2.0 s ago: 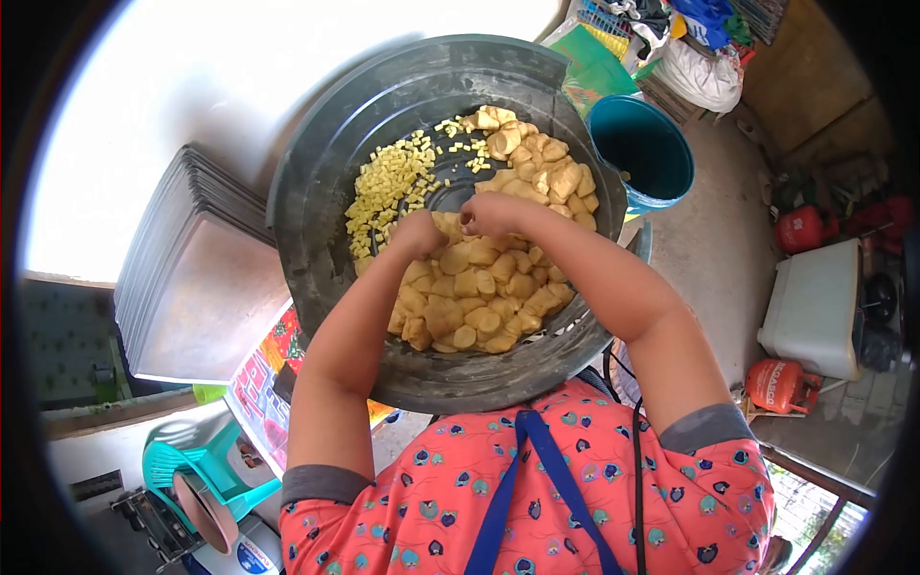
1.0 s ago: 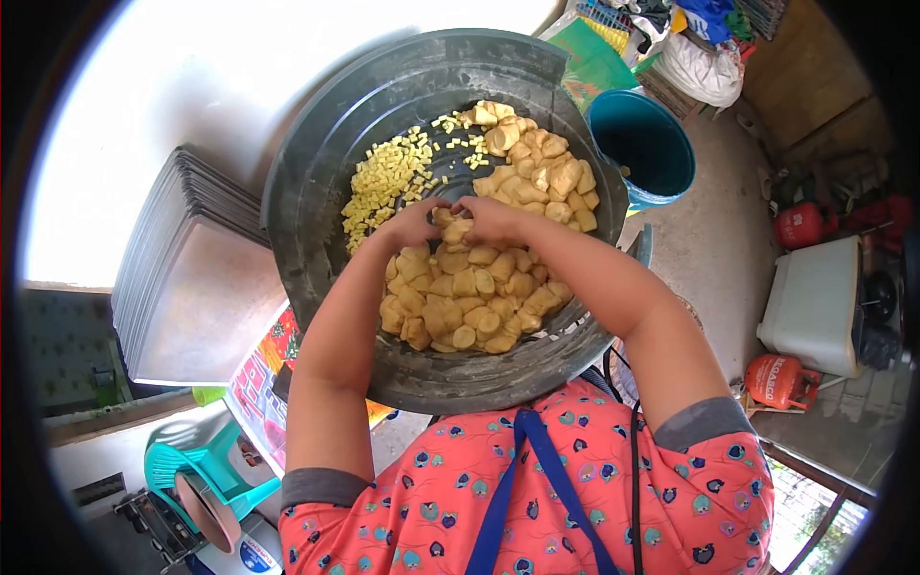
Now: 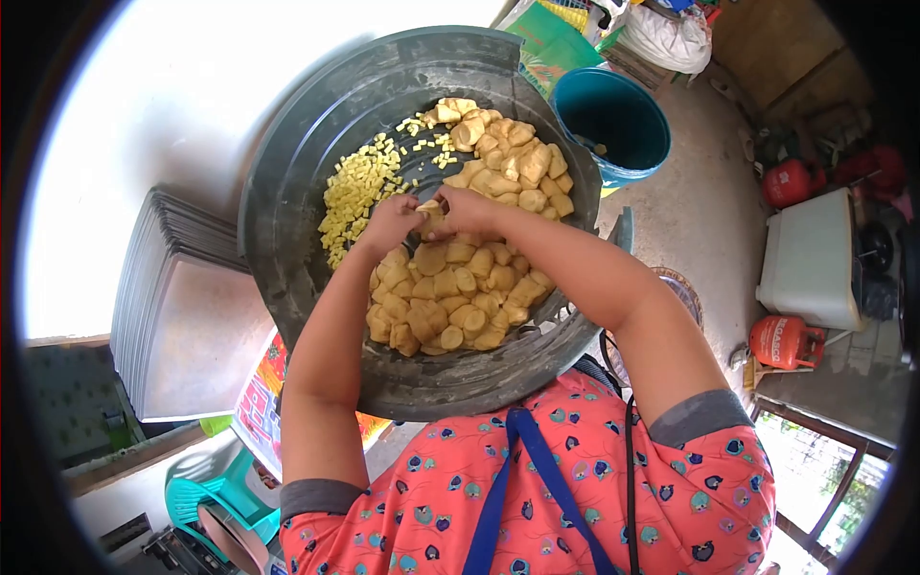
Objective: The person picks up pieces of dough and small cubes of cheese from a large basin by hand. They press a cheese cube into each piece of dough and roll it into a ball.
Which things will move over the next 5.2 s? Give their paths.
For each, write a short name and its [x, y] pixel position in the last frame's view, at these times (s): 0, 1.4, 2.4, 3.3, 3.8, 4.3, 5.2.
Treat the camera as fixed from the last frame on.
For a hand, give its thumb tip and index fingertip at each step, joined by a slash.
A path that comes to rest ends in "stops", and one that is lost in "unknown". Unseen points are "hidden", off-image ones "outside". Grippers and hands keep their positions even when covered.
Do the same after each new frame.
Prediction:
tan dough piece: [430, 217] [406, 191] [458, 173] [342, 174] [348, 172] [355, 175] [398, 175]
left hand: [425, 217]/[422, 215] [400, 186]/[398, 183] [390, 183]/[374, 162] [336, 177]/[340, 165] [346, 171]/[349, 162] [352, 175]/[350, 168] [396, 171]/[394, 162]
right hand: [431, 241]/[436, 205] [455, 241]/[450, 216] [459, 170]/[459, 167] [383, 189]/[388, 163] [385, 188]/[382, 186] [407, 170]/[410, 169] [425, 145]/[423, 140]

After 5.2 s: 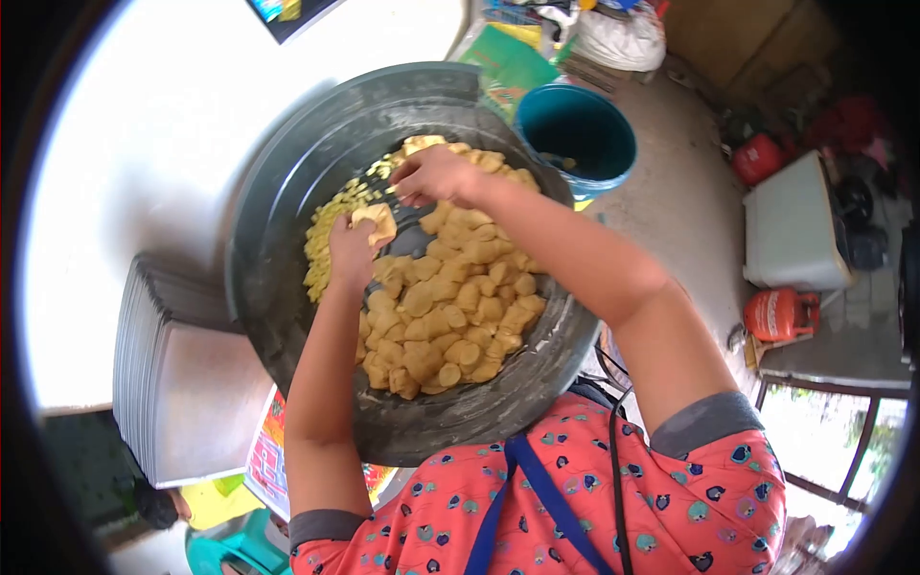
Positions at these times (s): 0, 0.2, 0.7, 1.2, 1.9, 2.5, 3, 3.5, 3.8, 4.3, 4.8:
tan dough piece: [375, 223] [400, 216] [411, 223] [413, 219] [403, 209] [406, 209] [405, 206] [431, 207] [424, 212] [408, 202] [367, 229]
left hand: [372, 220]/[369, 211] [411, 215]/[407, 202] [407, 215]/[421, 208] [414, 214]/[420, 210] [407, 205]/[419, 209] [383, 195]/[401, 183] [403, 206]/[404, 185] [416, 221]/[412, 208] [416, 219]/[413, 204] [406, 207]/[410, 203] [341, 202]/[375, 207]
right hand: [397, 192]/[395, 186] [406, 229]/[403, 219] [420, 220]/[422, 209] [421, 221]/[430, 205] [410, 223]/[415, 178] [414, 231]/[416, 211] [416, 230]/[415, 215] [443, 219]/[438, 211] [437, 234]/[429, 207] [424, 209]/[430, 195] [404, 242]/[399, 214]

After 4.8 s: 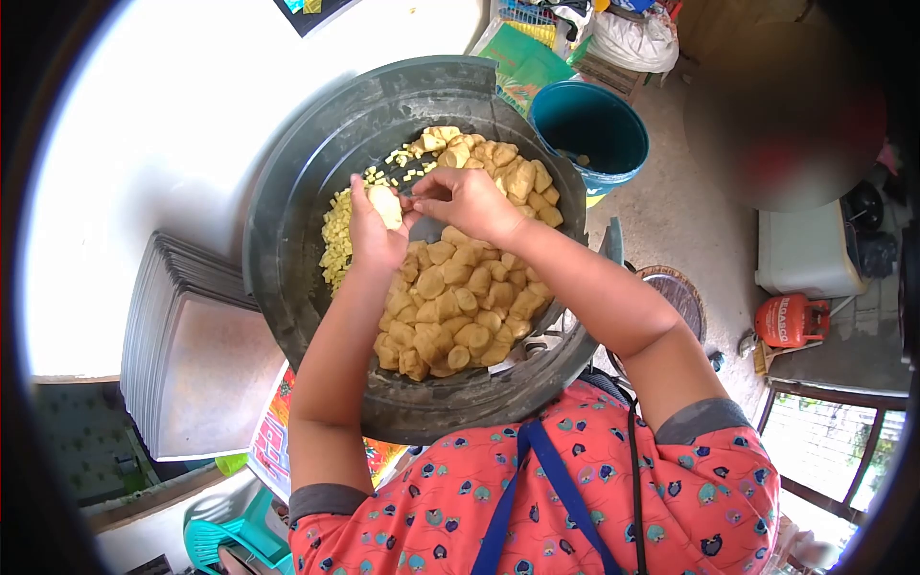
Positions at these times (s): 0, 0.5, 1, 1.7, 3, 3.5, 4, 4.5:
tan dough piece: [384, 207] [403, 209] [430, 174] [431, 175] [435, 206] [443, 197] [485, 176] hidden
left hand: [360, 180]/[393, 187] [375, 178]/[403, 178] [431, 187]/[410, 157] [433, 192]/[430, 172] [423, 191]/[429, 186] [425, 196]/[431, 188] [441, 212]/[440, 196] [412, 261]/[396, 239]
right hand: [420, 217]/[415, 191] [418, 236]/[407, 183] [434, 169]/[427, 181] [432, 185]/[431, 184] [430, 200]/[428, 181] [442, 192]/[445, 182] [491, 179]/[481, 165] [534, 115]/[535, 97]

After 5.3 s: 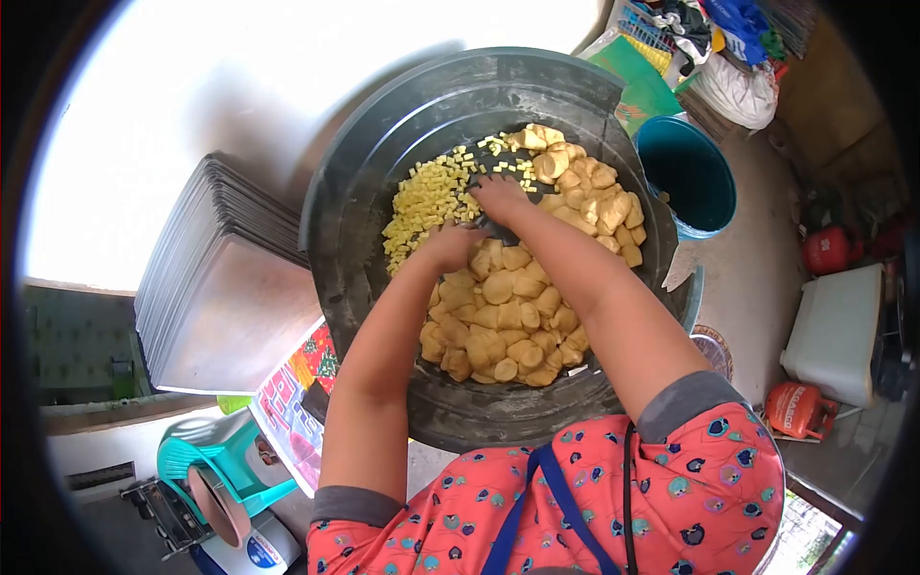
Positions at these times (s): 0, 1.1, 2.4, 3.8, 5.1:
tan dough piece: hidden [485, 208] [518, 224] [531, 210] [561, 222]
left hand: [462, 257]/[486, 235] [489, 207]/[493, 194] [521, 225]/[529, 209] [501, 200]/[510, 197] [530, 218]/[534, 210]
right hand: [484, 199]/[475, 194] [539, 203]/[534, 198] [527, 230]/[533, 206] [538, 222]/[534, 219] [572, 205]/[555, 208]

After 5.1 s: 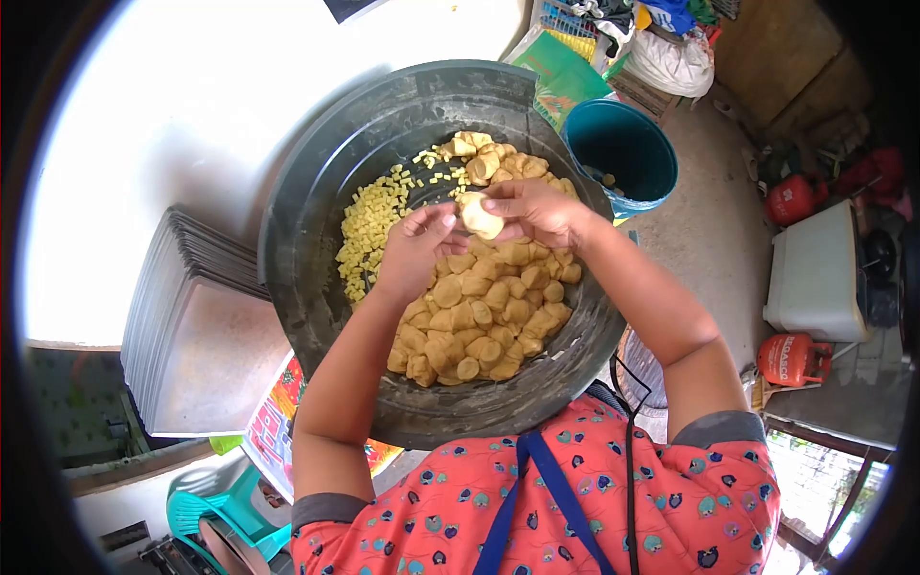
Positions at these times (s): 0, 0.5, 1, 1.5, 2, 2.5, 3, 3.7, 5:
tan dough piece: hidden hidden [432, 263] [408, 237] [435, 221] [454, 216] stops
left hand: [450, 217]/[456, 210] [401, 237]/[392, 236] [436, 280]/[417, 278] [406, 233]/[408, 226] [431, 214]/[430, 205] [451, 221]/[461, 210] [458, 222]/[462, 209] [448, 216]/[456, 204] [458, 222]/[455, 205]
right hand: [487, 197]/[476, 204] [584, 134]/[589, 129] [425, 219]/[422, 209] [413, 212]/[417, 203] [434, 210]/[434, 213] [462, 225]/[464, 210] [469, 227]/[476, 207] [459, 222]/[458, 202] [468, 214]/[464, 210]

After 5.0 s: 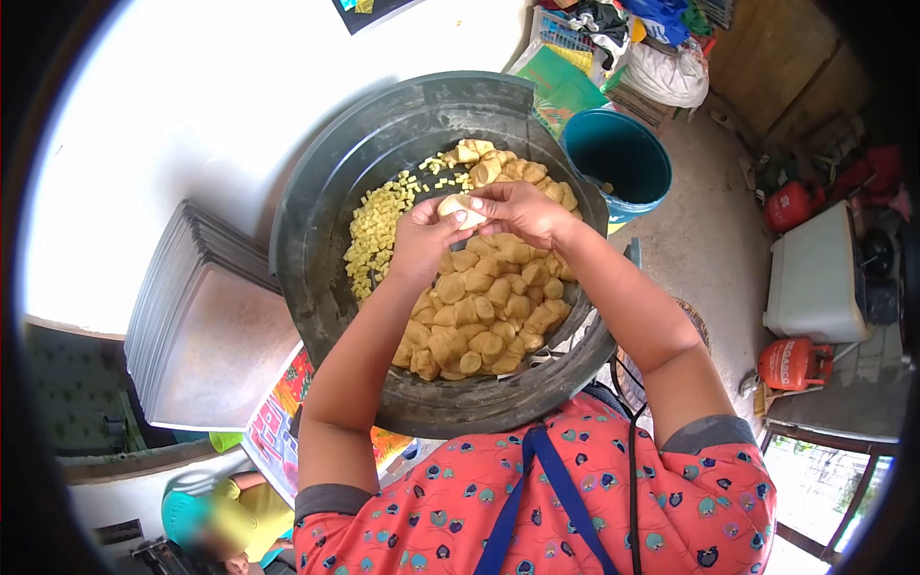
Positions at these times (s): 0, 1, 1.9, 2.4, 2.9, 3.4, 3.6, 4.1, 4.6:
tan dough piece: [461, 211] [492, 213] hidden hidden hidden hidden hidden hidden hidden
tan dough piece: hidden hidden [462, 260] [434, 267] [420, 216] [453, 199] [454, 205] [453, 201] [454, 197]
left hand: [463, 214]/[460, 200] [481, 228]/[480, 228] [433, 273]/[447, 250] [433, 276]/[429, 259] [418, 215]/[421, 212] [453, 209]/[456, 205] [449, 209]/[454, 205] [453, 207]/[453, 202] [446, 199]/[453, 190]
right hand: [472, 205]/[468, 204] [489, 206]/[490, 205] [466, 191]/[462, 183] [437, 215]/[435, 212] [437, 184]/[439, 185] [455, 207]/[461, 202] [457, 208]/[467, 197] [459, 208]/[461, 190] [455, 203]/[456, 191]

